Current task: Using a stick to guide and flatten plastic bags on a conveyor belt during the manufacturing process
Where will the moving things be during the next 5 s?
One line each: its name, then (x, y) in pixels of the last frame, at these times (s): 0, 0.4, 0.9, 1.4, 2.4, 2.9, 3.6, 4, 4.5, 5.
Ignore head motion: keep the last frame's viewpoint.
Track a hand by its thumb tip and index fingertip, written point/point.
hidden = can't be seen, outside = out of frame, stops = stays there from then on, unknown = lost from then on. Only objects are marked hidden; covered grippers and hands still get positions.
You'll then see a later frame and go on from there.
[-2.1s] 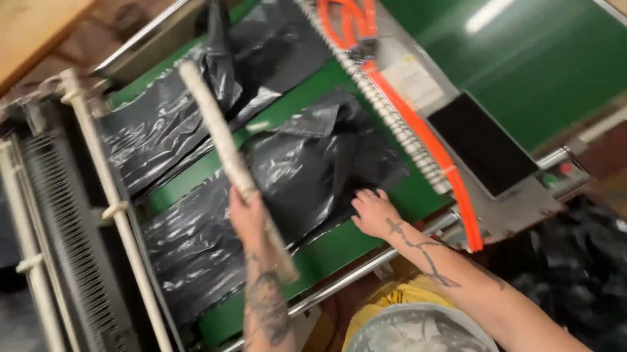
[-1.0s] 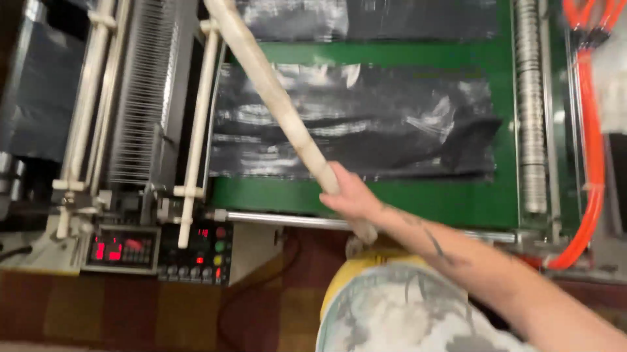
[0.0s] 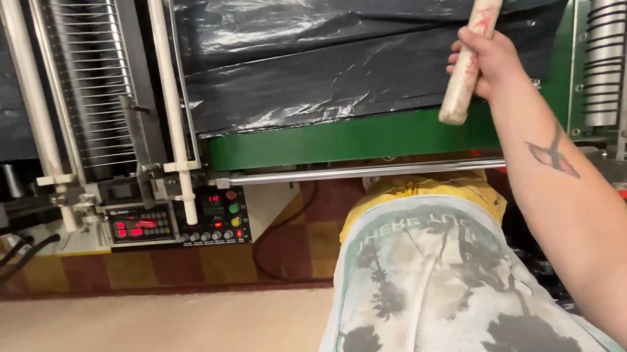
long white wrapped stick: (484, 20) (386, 44) (260, 66) outside (214, 62) (259, 21) (321, 28) (210, 74) (202, 68) (208, 71)
right hand: (459, 32)/(461, 39) (381, 105)/(375, 83) (298, 135)/(301, 114) (423, 47)/(424, 42) (437, 113)/(453, 86) (440, 113)/(448, 94) (450, 97)/(463, 69) (449, 98)/(465, 72) (453, 138)/(471, 150) (454, 144)/(479, 158)

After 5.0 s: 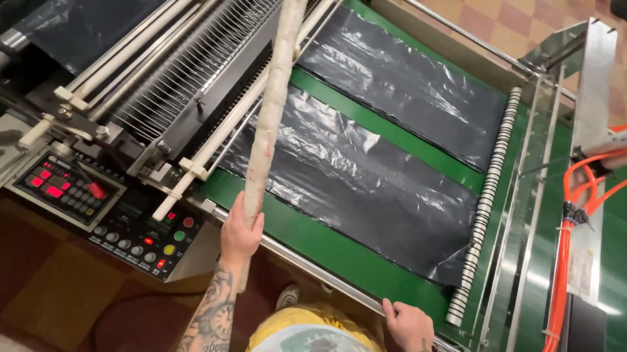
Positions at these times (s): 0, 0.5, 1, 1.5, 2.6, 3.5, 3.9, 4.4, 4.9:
long white wrapped stick: (266, 132) (263, 138) (262, 138) (271, 129) (370, 198) (274, 142) (277, 131) (429, 200) (272, 159)
left hand: (262, 215)/(242, 193) (261, 216)/(241, 194) (261, 217)/(242, 195) (267, 186)/(247, 164) (322, 261)/(320, 231) (259, 198)/(249, 174) (276, 177)/(261, 152) (395, 228)/(393, 201) (260, 228)/(243, 202)
right hand: (386, 301)/(398, 324) (387, 298)/(399, 323) (388, 298)/(396, 324) (385, 297)/(392, 321) (379, 282)/(385, 282) (374, 260)/(390, 247) (376, 256)/(387, 244) (374, 263)/(380, 269) (371, 261)/(379, 251)

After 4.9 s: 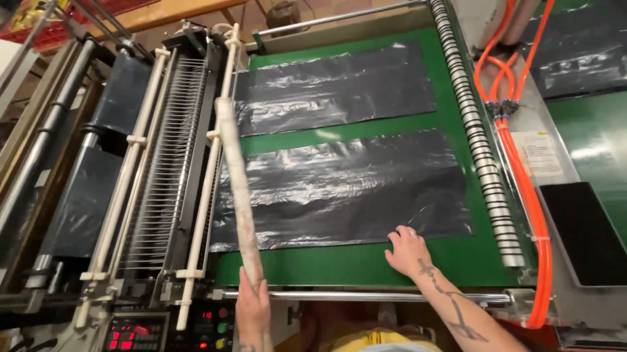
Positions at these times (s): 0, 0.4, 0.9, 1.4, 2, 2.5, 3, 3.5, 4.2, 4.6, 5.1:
long white wrapped stick: (245, 223) (236, 232) (299, 181) (364, 198) (238, 222) (272, 176) (399, 174) (257, 211) (277, 184) (400, 192) (242, 221)
left hand: (265, 282)/(244, 269) (260, 280)/(238, 270) (311, 207)/(293, 195) (341, 248)/(331, 224) (258, 271)/(235, 261) (285, 197)/(267, 185) (402, 200)/(385, 177) (268, 283)/(248, 271) (289, 210)/(271, 195) (399, 212)/(387, 188) (263, 275)/(242, 262)
right hand: (387, 251)/(391, 237) (388, 255)/(391, 240) (390, 254)/(391, 243) (389, 243)/(391, 231) (384, 247)/(397, 225) (388, 251)/(397, 225) (390, 251)/(401, 249) (386, 241)/(387, 244) (387, 245)/(394, 232) (385, 255)/(390, 252) (378, 247)/(393, 224)

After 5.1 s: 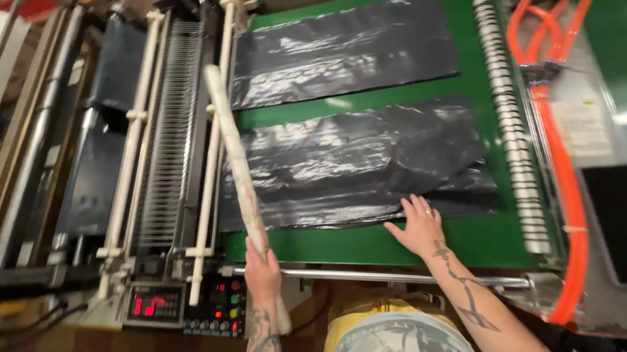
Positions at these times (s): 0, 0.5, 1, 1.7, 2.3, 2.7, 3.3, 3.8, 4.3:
long white wrapped stick: (246, 198) (231, 214) (393, 152) (240, 181) (248, 185) (394, 152) (266, 174) (242, 185) (372, 153)
left hand: (269, 252)/(248, 239) (257, 254)/(234, 246) (398, 175)/(383, 153) (265, 242)/(243, 229) (268, 224)/(246, 211) (399, 176)/(382, 154) (274, 242)/(258, 224) (265, 239)/(245, 226) (379, 176)/(364, 160)
right hand: (387, 223)/(404, 200) (388, 230)/(402, 206) (392, 232)/(407, 216) (389, 224)/(400, 209) (391, 226)/(399, 209) (399, 226)/(404, 214) (394, 230)/(404, 211) (395, 235)/(403, 213) (395, 238)/(403, 211)

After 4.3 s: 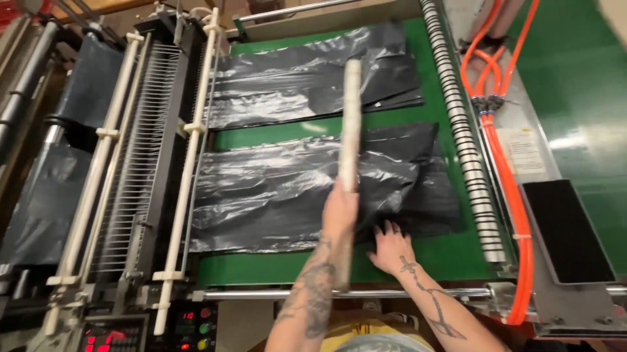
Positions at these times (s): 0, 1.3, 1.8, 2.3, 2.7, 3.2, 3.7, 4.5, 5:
long white wrapped stick: (348, 171) (216, 192) (394, 164) (287, 188) (214, 200) (267, 152) (370, 148) (209, 183) (205, 181)
left hand: (354, 193)/(340, 179) (238, 233)/(212, 221) (404, 186)/(385, 168) (287, 241)/(271, 219) (245, 261)/(222, 252) (285, 194)/(266, 181) (373, 175)/(355, 159) (238, 280)/(217, 270) (238, 281)/(216, 272)
right hand: (370, 253)/(377, 227) (381, 255)/(396, 235) (395, 256)/(396, 243) (387, 239)/(390, 229) (385, 245)/(399, 224) (381, 246)/(394, 225) (381, 242)/(390, 223) (371, 195)/(396, 177) (356, 292)/(384, 298)

